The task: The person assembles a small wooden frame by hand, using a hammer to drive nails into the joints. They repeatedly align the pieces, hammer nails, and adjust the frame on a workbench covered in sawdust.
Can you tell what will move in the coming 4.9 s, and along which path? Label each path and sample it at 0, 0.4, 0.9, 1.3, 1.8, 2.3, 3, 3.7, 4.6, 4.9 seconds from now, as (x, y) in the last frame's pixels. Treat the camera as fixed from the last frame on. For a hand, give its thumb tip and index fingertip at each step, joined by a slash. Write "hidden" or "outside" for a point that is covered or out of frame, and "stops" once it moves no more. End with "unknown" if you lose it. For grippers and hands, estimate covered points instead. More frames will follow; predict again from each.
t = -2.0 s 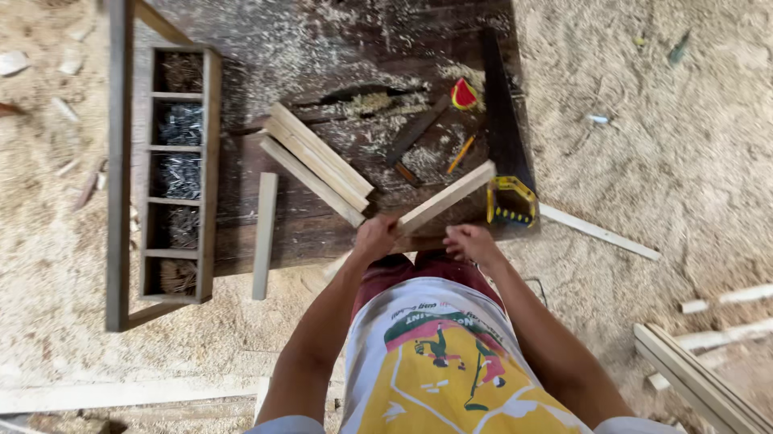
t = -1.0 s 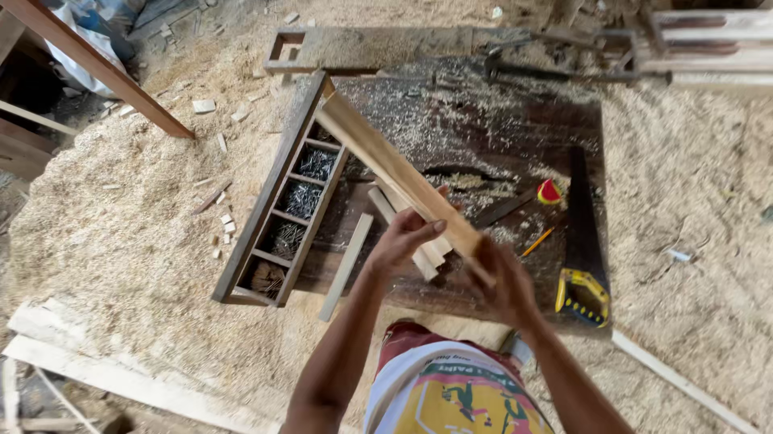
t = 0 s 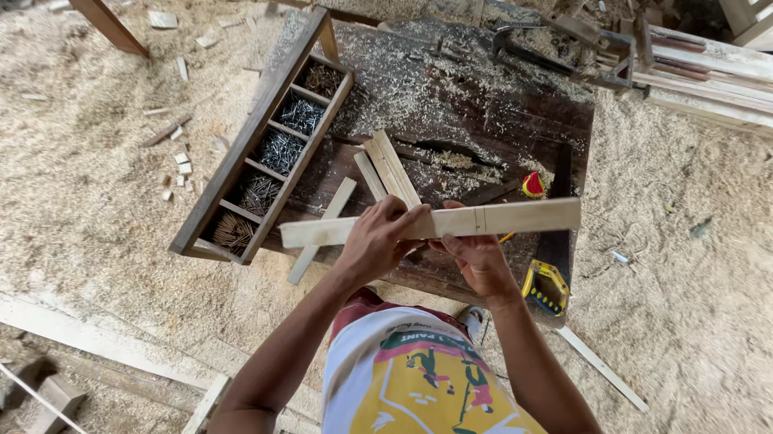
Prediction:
long wooden strip: (431, 223) (436, 225) (364, 206) (367, 204) (405, 221) (362, 138) (342, 127) (481, 182) (474, 220) (475, 254)
short wooden strip: (322, 229) (322, 229) (322, 229) (322, 229) (322, 229) (322, 229) (392, 216) (521, 299) (523, 301) (503, 264)
left hand: (423, 242)/(429, 206) (401, 259)/(401, 226) (379, 220)/(365, 214) (305, 199)/(307, 167) (327, 242)/(321, 213) (314, 237)/(310, 232) (300, 238)/(291, 242) (430, 279)/(417, 278) (413, 336)/(392, 323) (419, 362)/(402, 340)
right hand: (447, 236)/(445, 206) (426, 241)/(422, 231) (387, 253)/(378, 256) (429, 237)/(415, 220) (443, 229)/(429, 200) (367, 222)/(376, 226) (393, 238)/(406, 219) (497, 299)/(511, 288) (498, 272)/(498, 262) (484, 266)/(485, 242)

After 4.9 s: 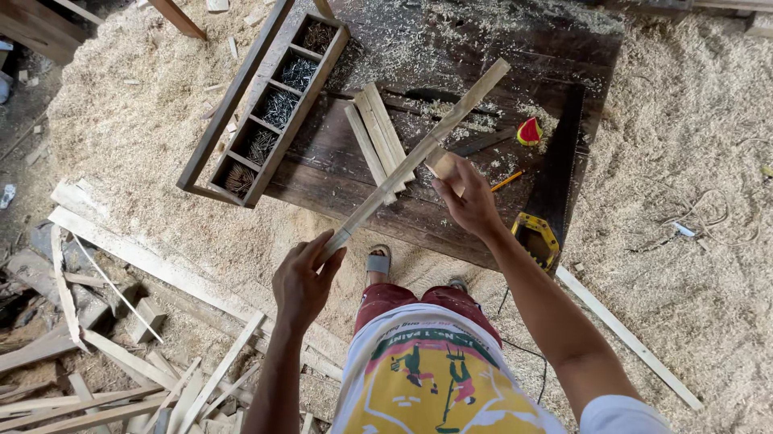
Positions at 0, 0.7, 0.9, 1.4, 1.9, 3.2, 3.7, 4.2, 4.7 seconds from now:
long wooden strip: (413, 160) (454, 175) (489, 167) (504, 173) (490, 164) (495, 143) (491, 139) (481, 145) (492, 174)
short wooden strip: (449, 176) (464, 197) (467, 193) (475, 183) (431, 190) (426, 170) (419, 170) (423, 163) (421, 191)
left hand: (342, 254)/(330, 233) (410, 283)/(397, 245) (440, 284)/(430, 245) (484, 195)/(487, 150) (444, 177)/(442, 160) (443, 152)/(452, 142) (435, 149)/(443, 142) (422, 177)/(413, 146) (416, 188)/(425, 149)
right hand: (436, 181)/(444, 158) (492, 173)/(489, 154) (485, 161)/(502, 157) (479, 186)/(487, 181) (490, 131)/(484, 120) (440, 127)/(447, 113) (441, 130)/(443, 122) (428, 137)/(431, 130) (486, 109)/(486, 115)

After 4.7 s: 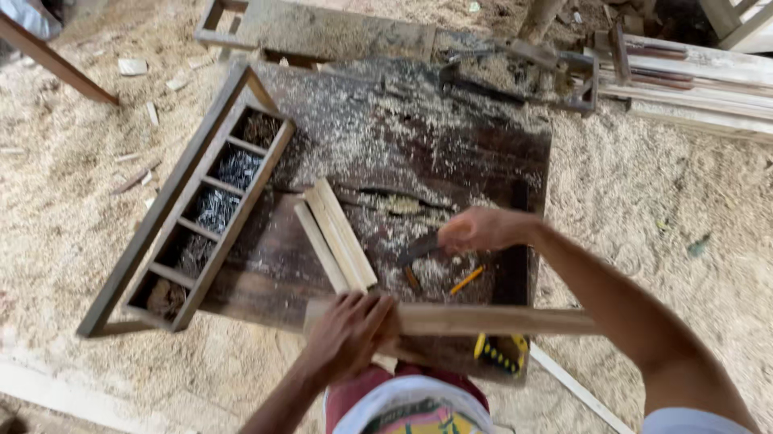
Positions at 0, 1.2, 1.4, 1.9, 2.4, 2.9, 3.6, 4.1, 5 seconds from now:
long wooden strip: (465, 319) (488, 272) (483, 275) (510, 363) (499, 358) (516, 335) (505, 320) (511, 338) (527, 334)
short wooden strip: (389, 345) (413, 326) (417, 322) (413, 338) (408, 354) hidden hidden hidden (439, 340)
claw hammer with black handle: (483, 89) (529, 94) (580, 135) (417, 312) (410, 300) (453, 281) (432, 260) (422, 281) (537, 409)
left hand: (381, 342)/(387, 297) (416, 293)/(412, 258) (431, 304)/(420, 269) (438, 369)/(438, 323) (405, 372)/(394, 299) (250, 255)/(251, 258) (266, 233)/(266, 228) (438, 325)/(444, 321) (446, 320)/(446, 316)
right hand: (443, 243)/(439, 240) (533, 124)/(533, 115) (557, 197)/(552, 191) (430, 330)/(441, 323) (437, 334)/(450, 328) (475, 332)/(483, 320) (454, 310)/(455, 290) (442, 319)/(438, 303) (513, 425)/(517, 400)

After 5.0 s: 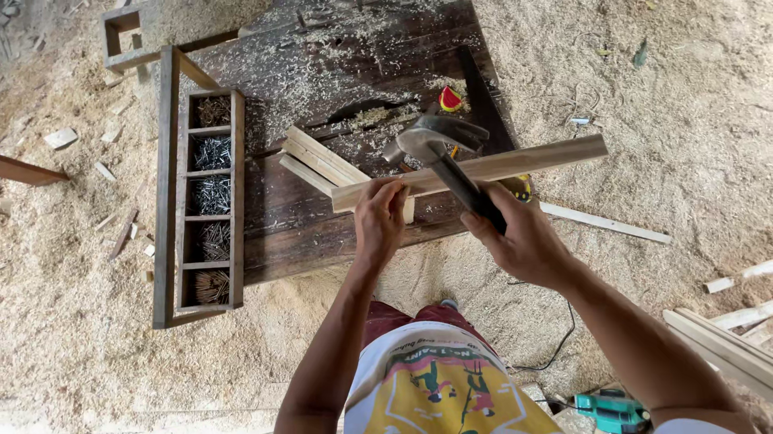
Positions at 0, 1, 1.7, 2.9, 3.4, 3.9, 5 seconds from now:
long wooden strip: (471, 171) (471, 175) (474, 175) (482, 171) (484, 179) stops
claw hammer with black handle: (457, 178) (452, 182) (407, 153) (462, 240) (473, 240) stops
left hand: (406, 188)/(406, 187) (405, 185)/(405, 183) (403, 200)/(402, 180) (406, 209)/(408, 182) (406, 221)/(408, 186) stops
right hand: (466, 220)/(468, 209) (456, 216)/(464, 205) (422, 179)/(423, 165) (460, 260)/(470, 254) (396, 226)/(411, 204) stops

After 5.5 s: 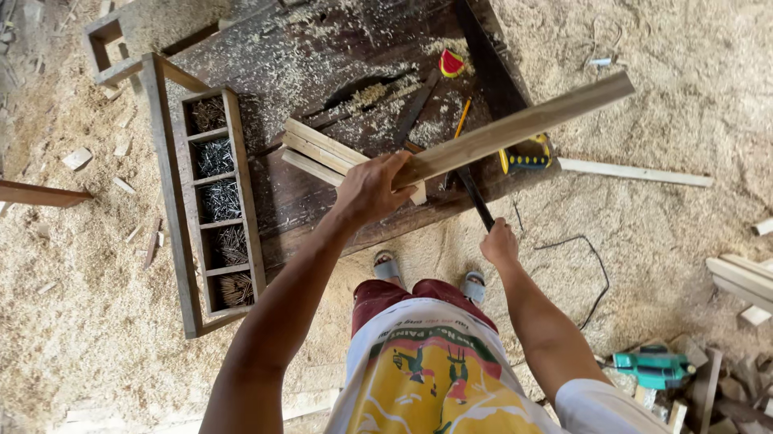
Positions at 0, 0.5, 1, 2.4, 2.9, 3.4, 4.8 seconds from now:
long wooden strip: (490, 137) (490, 141) (492, 151) (485, 141) (508, 148) (481, 147) (499, 117)
short wooden strip: (417, 192) (420, 189) hidden (417, 192) (444, 161) (473, 129) (428, 171)
claw hammer with black handle: (478, 203) (513, 257) (579, 225) (581, 198) (467, 141) (479, 154) (439, 127)
left hand: (414, 188)/(411, 163) (416, 184)/(414, 164) (421, 184)/(422, 165) (419, 181)/(420, 165) (446, 180)/(453, 161) (267, 194)/(265, 196) (422, 161)/(426, 153)
right hand: (483, 236)/(497, 222) (507, 278)/(506, 280) (531, 273)/(541, 241) (488, 236)/(499, 228) (443, 164)/(460, 152) (452, 169)/(472, 167) (435, 149)/(450, 140)

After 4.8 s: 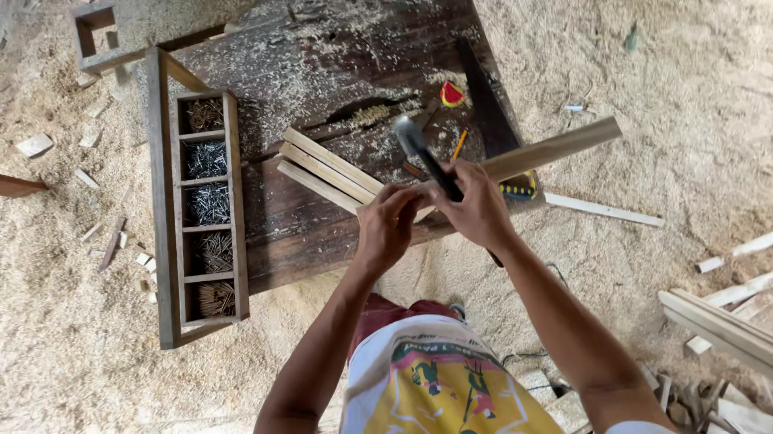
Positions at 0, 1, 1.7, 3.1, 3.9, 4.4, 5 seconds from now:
long wooden strip: (493, 169) (499, 175) (494, 180) (478, 139) (459, 115) (460, 116) (465, 129)
short wooden strip: (423, 212) (430, 215) (426, 213) (421, 208) (403, 194) (404, 193) (414, 201)
claw hammer with black handle: (437, 172) (483, 231) (490, 231) (492, 241) (413, 198) (414, 198) (509, 223)
left hand: (418, 202)/(421, 195) (423, 196)/(422, 196) (421, 200)/(422, 198) (411, 202)/(403, 177) (407, 201)/(387, 169) (406, 204)/(393, 179) (406, 204)/(396, 172)
right hand: (430, 192)/(444, 185) (480, 258)/(494, 246) (480, 262)/(495, 248) (466, 232)/(468, 233) (407, 182)/(400, 189) (404, 183)/(403, 197) (483, 219)/(485, 214)

